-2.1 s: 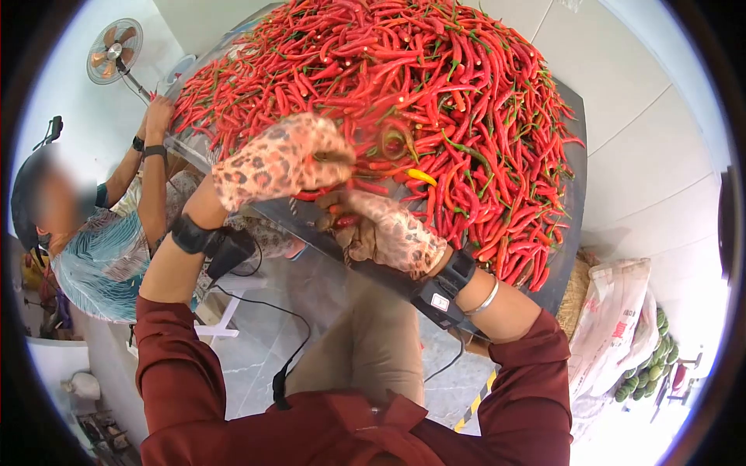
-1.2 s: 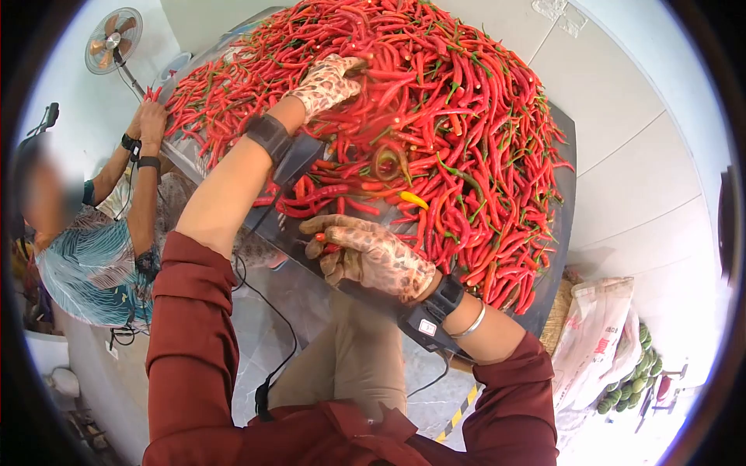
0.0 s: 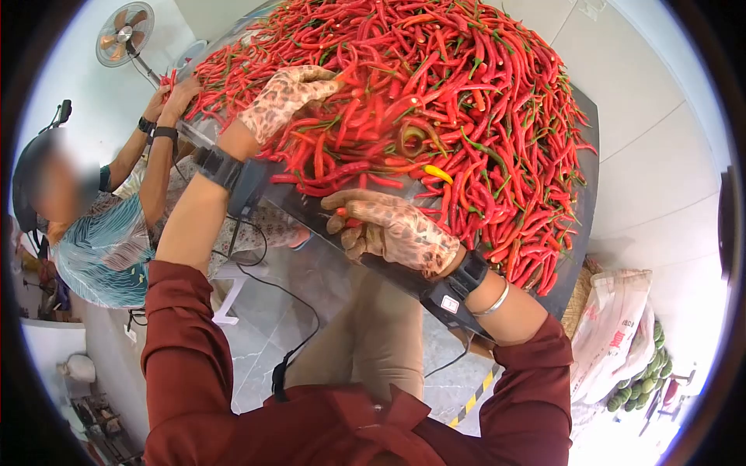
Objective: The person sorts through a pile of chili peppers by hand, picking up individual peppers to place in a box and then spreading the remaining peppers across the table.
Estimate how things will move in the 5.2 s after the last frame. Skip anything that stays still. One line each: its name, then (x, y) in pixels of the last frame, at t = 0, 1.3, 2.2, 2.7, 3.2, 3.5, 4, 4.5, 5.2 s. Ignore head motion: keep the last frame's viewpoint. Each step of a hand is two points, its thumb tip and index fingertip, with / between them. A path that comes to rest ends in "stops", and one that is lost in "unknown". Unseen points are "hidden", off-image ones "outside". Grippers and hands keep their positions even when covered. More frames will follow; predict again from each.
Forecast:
small bunch of red chilies: (346, 217) (468, 378) hidden hidden hidden hidden hidden hidden hidden
orange-red chili pepper: (344, 77) (469, 378) hidden hidden hidden hidden hidden hidden hidden
left hand: (335, 86)/(336, 84) (341, 202)/(353, 170) (398, 212)/(399, 188) (377, 209)/(386, 188) (348, 123)/(350, 104) (327, 101)/(332, 89) (375, 81)/(364, 48) (372, 112)/(370, 73) (408, 172)/(410, 119)
right hand: (358, 204)/(329, 204) (482, 380)/(459, 358) (460, 392)/(461, 384) (415, 362)/(405, 345) (326, 270)/(312, 277) (331, 261)/(312, 268) (331, 257)/(310, 263) (369, 278)/(351, 248) (477, 260)/(483, 210)

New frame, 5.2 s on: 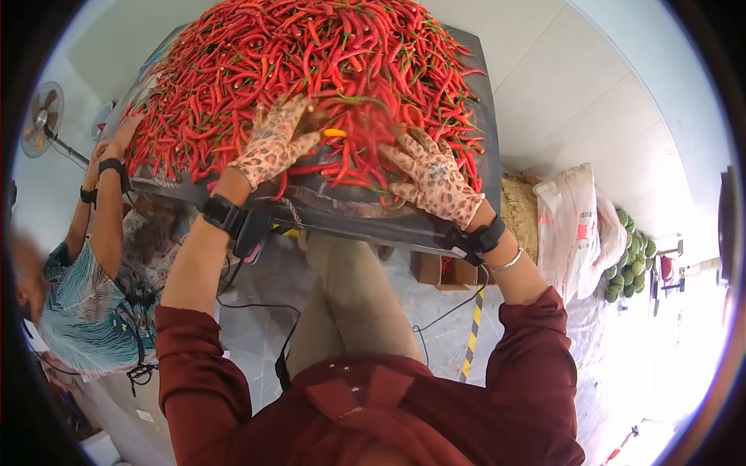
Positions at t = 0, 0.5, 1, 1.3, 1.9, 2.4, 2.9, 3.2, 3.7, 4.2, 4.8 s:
pile of red chili peppers: (315, 87) (309, 91) (305, 97) (305, 98) (292, 83) (278, 80) (287, 85) (301, 87) (309, 84) (318, 81) (320, 90)
right hand: (396, 187)/(384, 144) (404, 194)/(389, 158) (408, 185)/(395, 154) (378, 159)/(367, 117) (307, 202)/(287, 145) (297, 191)/(280, 134) (262, 217)/(244, 170) (245, 193)/(230, 158) (229, 185)/(220, 150) (277, 187)/(259, 159) (444, 219)/(465, 165)

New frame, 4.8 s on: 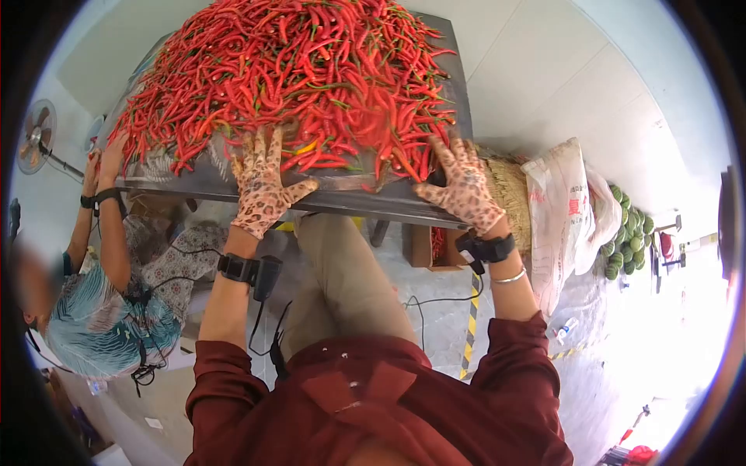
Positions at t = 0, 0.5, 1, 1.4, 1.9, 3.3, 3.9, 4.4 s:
pile of red chili peppers: (297, 82) (298, 82) (289, 76) (282, 72) (281, 82) (292, 83) stops
left hand: (308, 184)/(273, 128) (357, 194)/(334, 127) (379, 188)/(345, 128) (371, 192)/(348, 129) (377, 194)/(348, 133) (377, 187)/(347, 131) (378, 191)/(349, 134) (369, 193)/(350, 132)
right hand: (417, 188)/(435, 135) (391, 181)/(401, 132) (388, 104)/(402, 70) (389, 137)/(397, 98) (400, 144)/(398, 104) (407, 93)/(401, 85) (419, 71)/(409, 58) (383, 54)/(379, 40)

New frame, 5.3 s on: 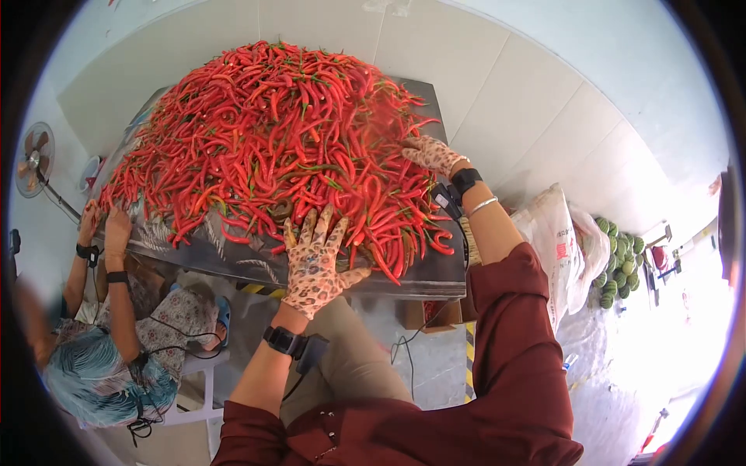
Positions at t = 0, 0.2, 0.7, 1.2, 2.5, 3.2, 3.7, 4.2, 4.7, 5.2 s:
pile of red chili peppers: (280, 146) (285, 142) (284, 145) (285, 150) (296, 161) (301, 161) (300, 162) (291, 166) (277, 158) (274, 149)
right hand: (401, 156)/(402, 143) (407, 152)/(403, 144) (378, 109)/(386, 87) (385, 123)/(393, 109) (451, 146)/(442, 137) (437, 257)/(440, 225) (440, 254)/(444, 222) (395, 278)/(394, 238) (379, 264)/(367, 232) (384, 264)/(371, 227)

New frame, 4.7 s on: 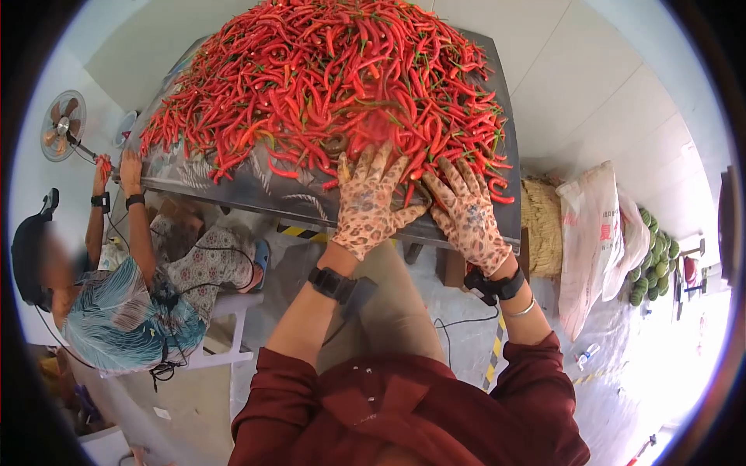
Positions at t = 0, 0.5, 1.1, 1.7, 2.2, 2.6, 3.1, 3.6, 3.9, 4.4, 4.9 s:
pile of red chili peppers: (332, 93) (329, 85) (335, 92) (347, 101) stops
green-orange chili pepper: hidden hidden hidden hidden hidden hidden (318, 69) (314, 76) (284, 78) (356, 195) (457, 279)
right hand: (436, 209)/(427, 173) (443, 208)/(434, 166) (474, 228)/(486, 191) (428, 233)/(423, 189) (308, 261)/(286, 247) (303, 258)/(286, 244) (302, 261)/(288, 252) (302, 261)/(287, 251) (299, 261)/(279, 248) (386, 233)/(369, 210) (463, 294)/(446, 282)

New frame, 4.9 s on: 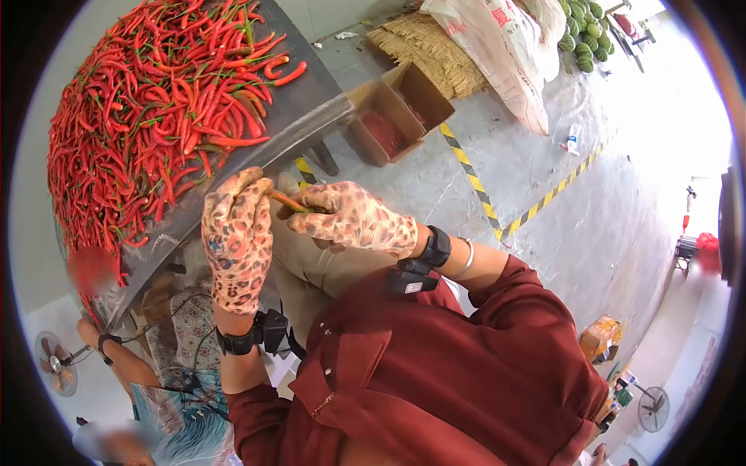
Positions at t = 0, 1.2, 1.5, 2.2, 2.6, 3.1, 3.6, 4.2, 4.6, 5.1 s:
pile of red chili peppers: (146, 116) (146, 116) (146, 116) (146, 116) (146, 116) (146, 116) (146, 116) (146, 116) (146, 116) (143, 137)
red chili pepper: hidden hidden hidden hidden hidden hidden (98, 185) (103, 201) hidden hidden
left hand: (260, 208)/(264, 187) (203, 194)/(198, 172) (154, 229)/(148, 213) (142, 215)/(123, 203) (146, 223)/(124, 212) (118, 221)/(102, 212) (109, 187)/(93, 185) (107, 211)/(99, 207) (124, 240)/(89, 238) (145, 237)/(100, 231)
right hand: (292, 218)/(286, 211) (384, 65)/(383, 57) (227, 68)/(232, 69) (110, 207)/(101, 225) (193, 298)/(201, 303) (226, 291)/(220, 300) (212, 288)/(206, 299) (219, 281)/(213, 287) (205, 289)/(200, 291) (202, 290)/(204, 290)

